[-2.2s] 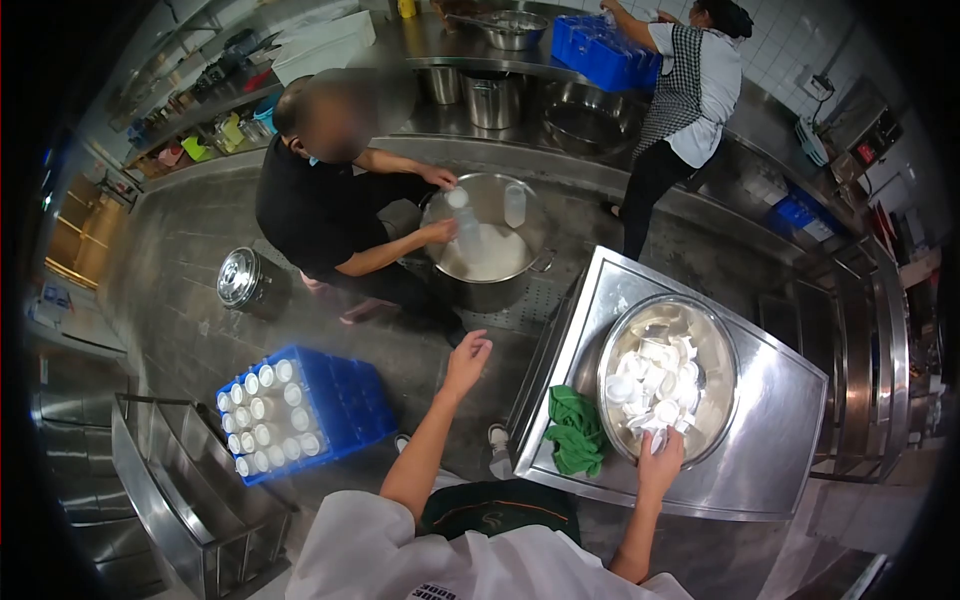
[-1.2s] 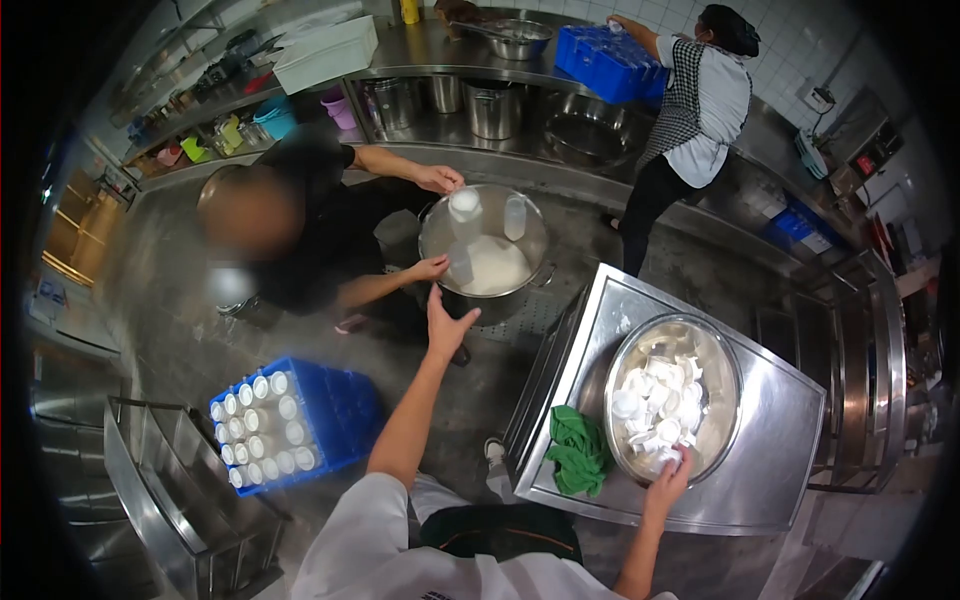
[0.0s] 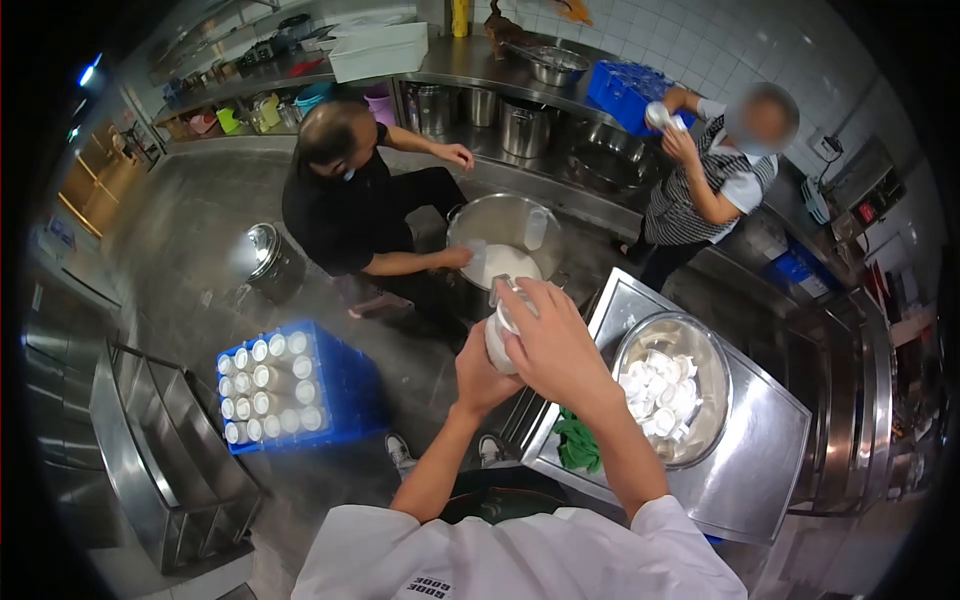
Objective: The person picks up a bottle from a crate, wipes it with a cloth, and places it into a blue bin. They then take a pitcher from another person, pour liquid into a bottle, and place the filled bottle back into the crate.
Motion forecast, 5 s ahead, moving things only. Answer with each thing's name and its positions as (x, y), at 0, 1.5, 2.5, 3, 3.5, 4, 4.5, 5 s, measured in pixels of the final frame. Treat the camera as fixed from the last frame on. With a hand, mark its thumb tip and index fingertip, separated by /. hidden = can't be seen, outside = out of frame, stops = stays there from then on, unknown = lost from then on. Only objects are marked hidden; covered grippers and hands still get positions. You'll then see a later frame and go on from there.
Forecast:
green cloth: (578, 442) (525, 380) (599, 438) hidden hidden hidden hidden hidden
clear pitcher of white liquid: (506, 339) (509, 376) (370, 438) (240, 434) (224, 378) (246, 371) (267, 372) (260, 374)
white pitcher lid: (513, 322) (511, 365) (376, 432) (251, 429) (232, 377) (250, 370) (267, 370) (258, 371)
left hand: (536, 357)/(500, 316) (531, 398)/(500, 365) (423, 449)/(367, 419) (299, 430)/(262, 423) (265, 394)/(238, 377) (267, 416)/(255, 403) (284, 446)/(275, 432) (291, 434)/(282, 421)
right hand: (508, 336)/(506, 282) (511, 425)/(547, 387) (533, 446)/(542, 420) (263, 450)/(234, 403) (238, 391)/(229, 361) (266, 383)/(260, 357) (283, 385)/(275, 359) (309, 403)/(306, 373)

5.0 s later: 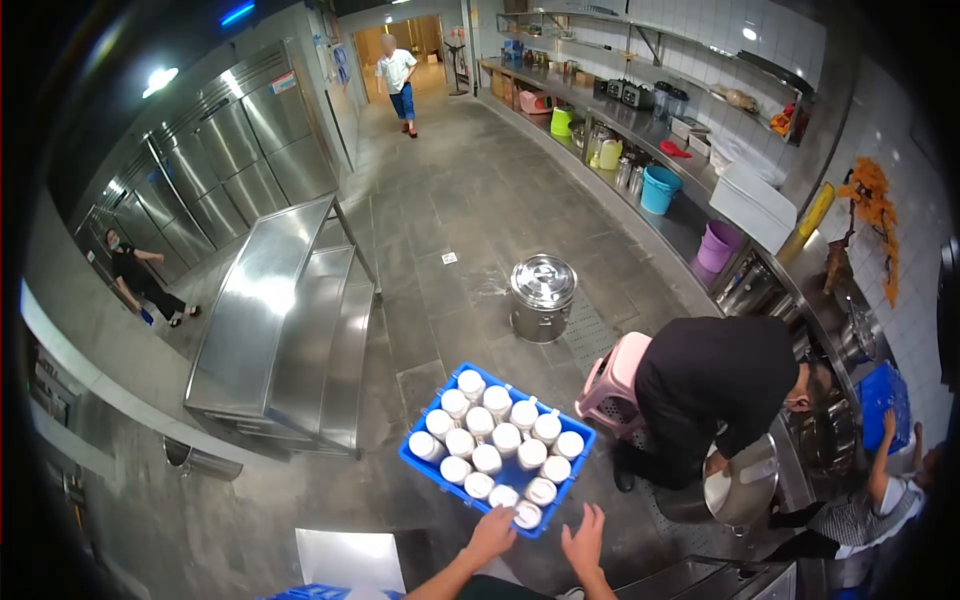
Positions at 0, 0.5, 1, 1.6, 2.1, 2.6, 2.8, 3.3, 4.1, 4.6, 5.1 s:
left hand: (515, 531)/(517, 514) outside/(693, 599) outside outside outside outside outside outside outside outside outside
right hand: (566, 530)/(589, 507) outside outside outside outside unknown

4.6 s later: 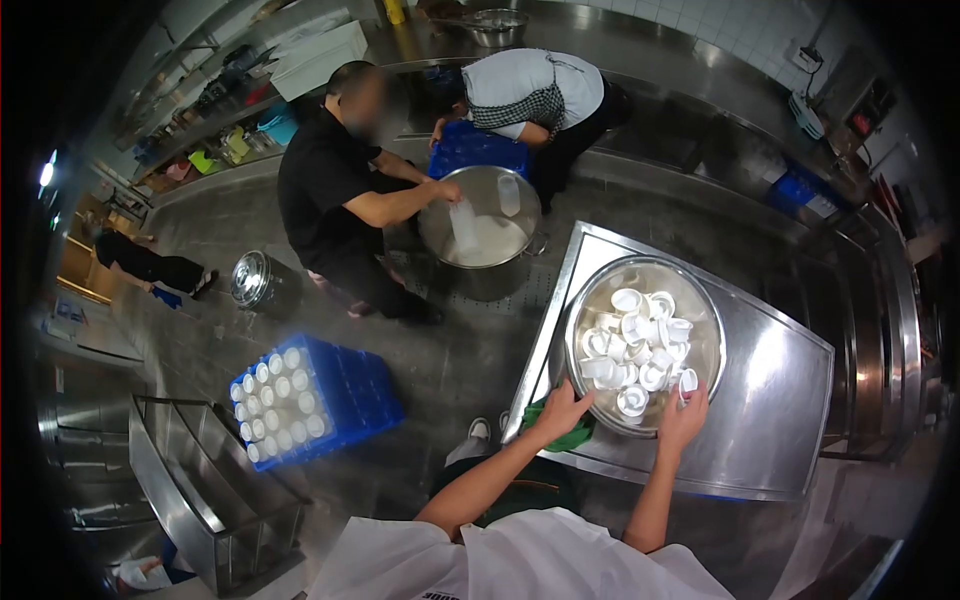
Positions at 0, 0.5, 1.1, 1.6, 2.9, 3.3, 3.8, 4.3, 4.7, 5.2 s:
green cloth: (555, 426) (555, 426) (561, 403) (558, 383) (584, 370) (571, 377) stops
steel bowl of white lids: (645, 345) (646, 343) (699, 362) (696, 359) (696, 348) (686, 343) stops
clear pitcher of white liquid: hidden hidden hidden hidden (431, 133) (493, 184) (549, 249) (516, 301) (466, 316) (422, 351)
white pitcher lid: (687, 382) (684, 386) (711, 413) (706, 410) (702, 405) (705, 406) (669, 335) (566, 245) (564, 309) (388, 328)
left hand: (592, 395)/(578, 379) (589, 389)/(581, 382) (548, 433)/(567, 406) (551, 400)/(567, 377) (592, 387)/(603, 364) (508, 218)/(458, 202) (565, 278)/(535, 244) (525, 331)/(501, 285) (488, 348)/(462, 308) (461, 365)/(433, 326)
right hand: (678, 388)/(686, 399) (678, 392)/(688, 397) (704, 412)/(713, 420) (701, 408)/(709, 418) (698, 404)/(707, 415) (701, 404)/(708, 416) (673, 355)/(680, 348) (545, 260)/(558, 239) (549, 317)/(569, 300) (377, 343)/(379, 282)

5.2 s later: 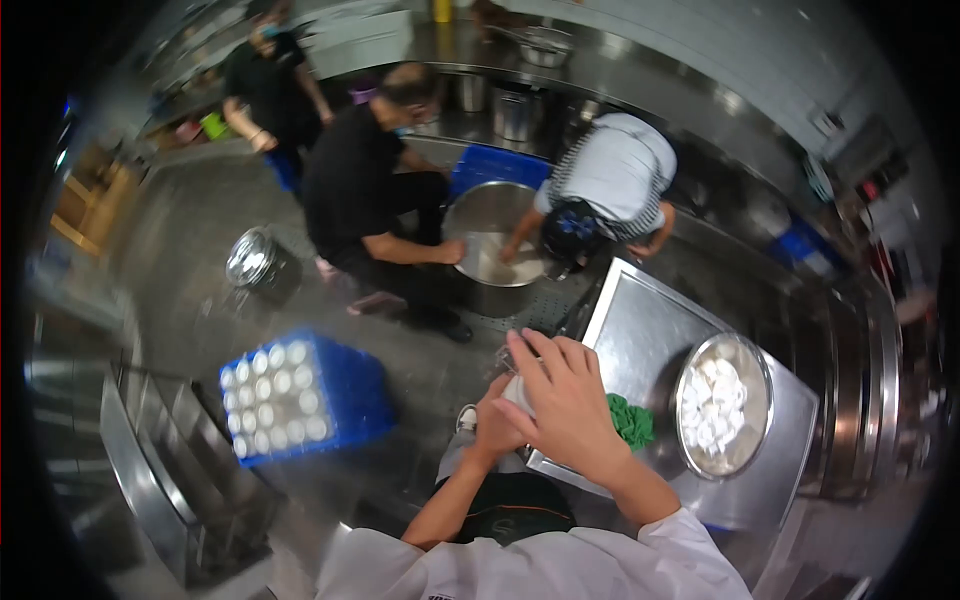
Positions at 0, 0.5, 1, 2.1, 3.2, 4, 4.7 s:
green cloth: (627, 423) (627, 423) (627, 423) (627, 423) (627, 423) (607, 413) (620, 421)
clear pitcher of white liquid: (518, 399) (368, 447) (246, 434) (268, 411) hidden hidden (285, 413)
white pitcher lid: (525, 388) (370, 434) (251, 427) (272, 407) hidden hidden (282, 410)
left hand: (547, 413)/(521, 371) (426, 438)/(389, 412) (299, 437)/(269, 417) (335, 528)/(334, 526) (308, 441)/(321, 436) (492, 493)/(495, 488) (353, 525)/(371, 520)
right hand: (505, 402)/(519, 336) (348, 457)/(326, 398) (245, 445)/(231, 410) (281, 416)/(274, 398) (413, 403)/(411, 396) (628, 405)/(630, 405) (535, 507)/(542, 493)

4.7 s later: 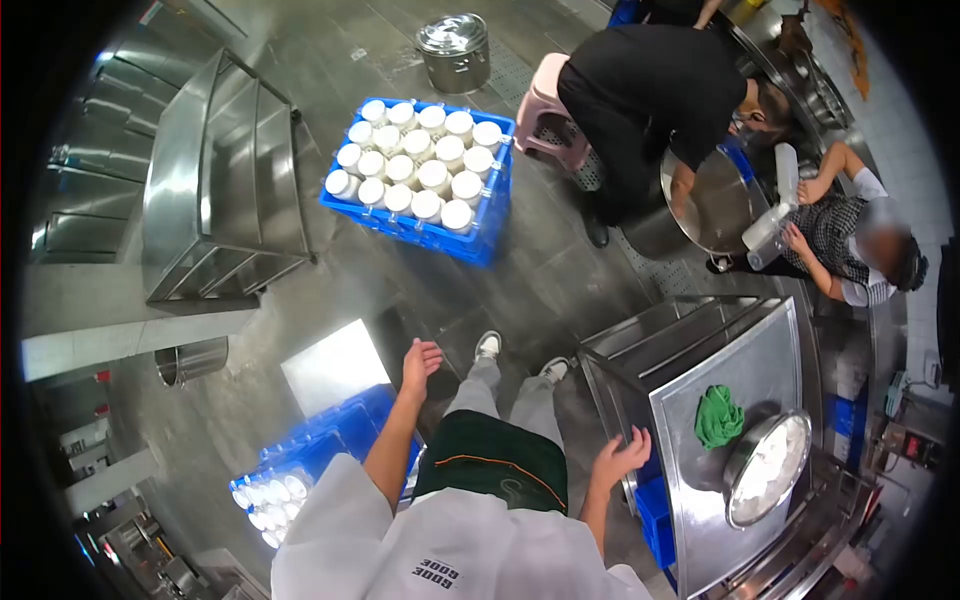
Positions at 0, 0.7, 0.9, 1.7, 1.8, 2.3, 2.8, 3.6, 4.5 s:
blue plastic bin: (654, 517) (654, 517) (654, 517) (654, 517) (654, 517) (644, 529) (619, 539) (510, 408) (544, 294)
left hand: (417, 337)/(436, 343) (637, 381)/(640, 359) (680, 381)/(688, 350) (660, 335)/(657, 311) (657, 347)/(662, 324) (603, 442)/(604, 417) (571, 584)/(563, 558) (459, 457)/(451, 439) (487, 316)/(490, 311)
right hand: (622, 438)/(637, 431) (516, 504)/(515, 501) (497, 515)/(495, 509) (481, 499)/(479, 493) (526, 515)/(521, 509) (653, 524)/(648, 518) (569, 578)/(572, 575) (573, 508)/(579, 501) (652, 445)/(669, 441)

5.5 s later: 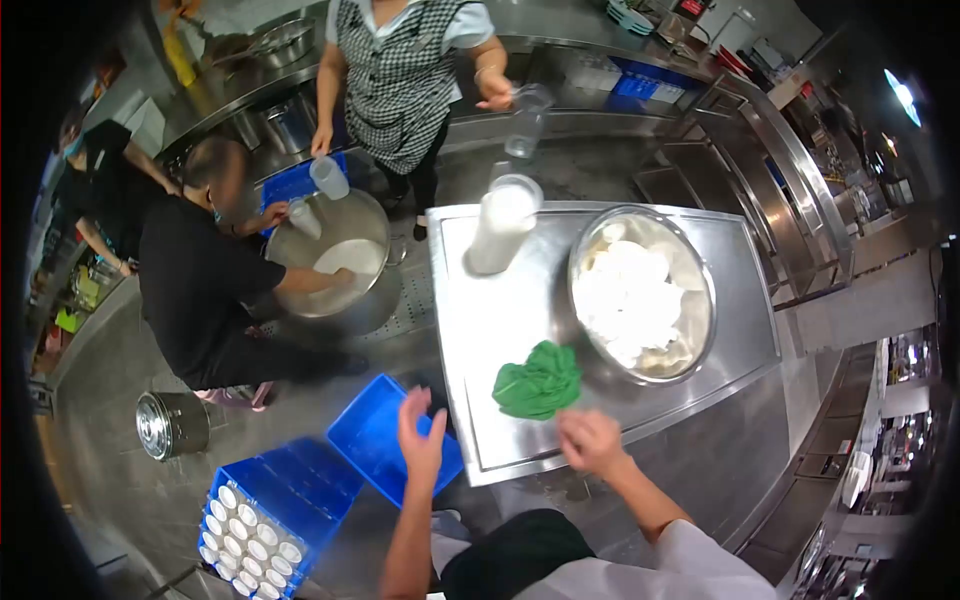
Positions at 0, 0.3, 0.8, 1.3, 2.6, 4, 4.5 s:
clear pitcher of white liquid: (502, 225) (491, 224) (498, 254) (512, 320) (358, 455) (344, 436) (344, 436)
white pitcher lid: hidden hidden (625, 266) (547, 301) (370, 451) (341, 435) (341, 435)
left hand: (442, 415)/(419, 392) (524, 257)/(465, 205) (532, 266)/(481, 231) (543, 326)/(491, 309) (363, 468)/(319, 461) (392, 485)/(388, 476) (488, 413)/(487, 399)
right hand: (563, 433)/(564, 416) (637, 294)/(633, 265) (640, 270)/(636, 246) (553, 316)/(573, 255) (333, 481)/(315, 458) (417, 485)/(406, 474) (640, 305)/(647, 274)

